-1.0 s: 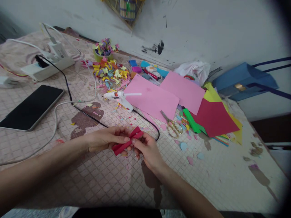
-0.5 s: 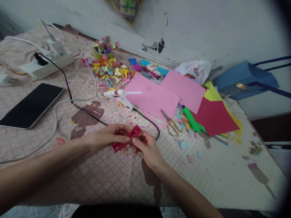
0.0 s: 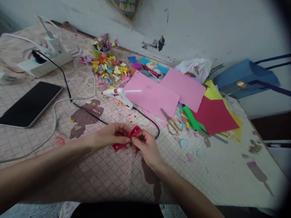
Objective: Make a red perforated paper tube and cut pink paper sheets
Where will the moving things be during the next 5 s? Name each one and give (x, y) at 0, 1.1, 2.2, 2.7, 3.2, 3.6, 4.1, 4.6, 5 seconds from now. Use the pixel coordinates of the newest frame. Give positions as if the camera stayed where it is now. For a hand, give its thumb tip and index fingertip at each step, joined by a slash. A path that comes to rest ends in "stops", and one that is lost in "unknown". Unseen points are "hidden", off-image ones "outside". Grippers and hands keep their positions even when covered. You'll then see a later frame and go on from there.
red perforated paper: (128, 139) (128, 135) (128, 137) (128, 137) (129, 135) (128, 136) (130, 132) (128, 132) (126, 144)
left hand: (132, 141)/(132, 138) (130, 135)/(137, 136) (130, 140)/(136, 137) (130, 140)/(135, 137) (131, 140)/(137, 136) (130, 134)/(136, 134) (131, 134)/(135, 132) (130, 138)/(130, 138) (124, 155)/(128, 150)
right hand: (131, 137)/(135, 138) (131, 135)/(135, 136) (130, 136)/(134, 137) (130, 136)/(134, 137) (130, 135)/(135, 136) (132, 135)/(136, 136) (141, 130)/(140, 128) (134, 148)/(131, 144) (138, 148)/(135, 148)

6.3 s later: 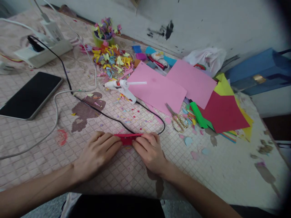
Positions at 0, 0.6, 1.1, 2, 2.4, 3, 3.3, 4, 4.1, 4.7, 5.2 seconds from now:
left hand: (118, 148)/(123, 146) (118, 148)/(127, 144) (125, 145)/(130, 141) (127, 143)/(131, 143) (126, 143)/(131, 145) (125, 145)/(131, 144) (126, 144)/(130, 143) (128, 141)/(128, 141) (127, 140)/(127, 141) (127, 137)/(126, 140) (126, 136)/(126, 140)
right hand: (136, 146)/(131, 144) (136, 146)/(131, 144) (136, 146)/(130, 143) (134, 144)/(131, 144) (134, 144)/(129, 144) (135, 145)/(128, 145) (132, 146)/(129, 144) (134, 141)/(132, 135) (134, 141)/(132, 135) (136, 137)/(133, 136) (136, 138)/(134, 135)

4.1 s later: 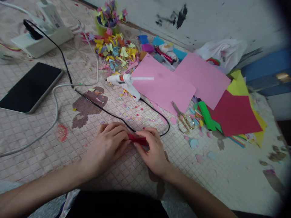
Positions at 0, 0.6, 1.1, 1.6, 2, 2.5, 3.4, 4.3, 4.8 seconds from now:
right hand: (136, 141)/(135, 135) (138, 137)/(136, 136) (138, 137)/(136, 135) (138, 138)/(135, 133) (138, 137)/(134, 133) (137, 137)/(133, 133) (148, 137)/(143, 134) (141, 138)/(138, 133) (135, 138)/(134, 132)

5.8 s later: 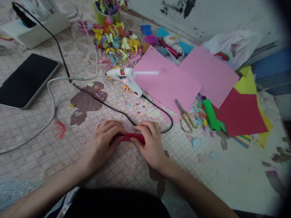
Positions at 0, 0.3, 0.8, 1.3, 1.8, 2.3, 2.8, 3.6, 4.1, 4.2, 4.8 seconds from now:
red perforated paper: (130, 137) (129, 137) (129, 137) (129, 138) (130, 138) (133, 140) (136, 139) (135, 139) stops
left hand: (124, 135)/(126, 135) (120, 134)/(124, 135) (123, 142)/(124, 131) (122, 138)/(125, 132) (125, 141)/(129, 134) (131, 140)/(133, 138) (133, 136)/(131, 139) (133, 136)/(132, 139) (133, 136)/(132, 140) (133, 136)/(132, 139) (131, 134)/(134, 132)
right hand: (133, 136)/(133, 130) (133, 137)/(133, 130) (133, 137)/(133, 130) (132, 141)/(132, 132) (132, 141)/(133, 135) (137, 145)/(136, 141) (140, 142)/(139, 140) (141, 138)/(139, 138) (152, 135)/(146, 134) (148, 136)/(145, 132) (141, 138)/(136, 131)

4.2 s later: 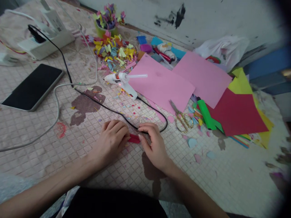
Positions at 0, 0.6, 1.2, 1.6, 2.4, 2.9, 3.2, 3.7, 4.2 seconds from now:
red perforated paper: (130, 138) (128, 137) (127, 136) (124, 136) (127, 137) (127, 135) (127, 136) (124, 131) (137, 112)
left hand: (129, 135)/(127, 139) (126, 134)/(129, 132) (120, 132)/(122, 130) (109, 129)/(111, 127) (125, 137)/(127, 137) (127, 137)/(128, 132) (126, 137)/(126, 133) (125, 129)/(120, 130) (136, 113)/(131, 111)
right hand: (142, 135)/(139, 131) (137, 138)/(131, 131) (136, 137)/(132, 131) (136, 137)/(132, 132) (140, 139)/(132, 133) (132, 136)/(131, 128) (141, 139)/(133, 132) (156, 134)/(151, 134) (153, 116)/(146, 121)

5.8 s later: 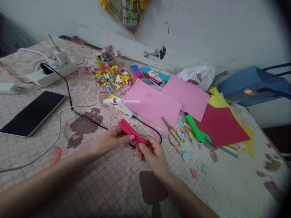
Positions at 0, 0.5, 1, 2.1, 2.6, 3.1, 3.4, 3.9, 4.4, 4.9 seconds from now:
red perforated paper: (132, 133) (133, 138) (133, 137) (134, 144) (132, 142) (102, 130) (96, 124) (93, 119) (96, 121) (96, 122)
white hot glue gun: (117, 103) (117, 103) (117, 103) (117, 103) (117, 103) (117, 104) (119, 102) (132, 112) (127, 118) (127, 118)
left hand: (135, 138)/(135, 141) (136, 142)/(139, 145) (135, 147)/(139, 142) (136, 143)/(138, 145) (134, 143)/(136, 141) (104, 127)/(107, 127) (97, 122)/(100, 121) (94, 117)/(97, 118) (96, 120)/(101, 119) (97, 121)/(102, 120)
right hand: (140, 143)/(140, 145) (147, 139)/(144, 140) (142, 146)/(141, 142) (149, 141)/(148, 135) (153, 135)/(147, 135) (126, 117)/(128, 109) (119, 111)/(120, 109) (129, 122)/(130, 121) (128, 126)/(130, 128) (127, 126)/(129, 128)

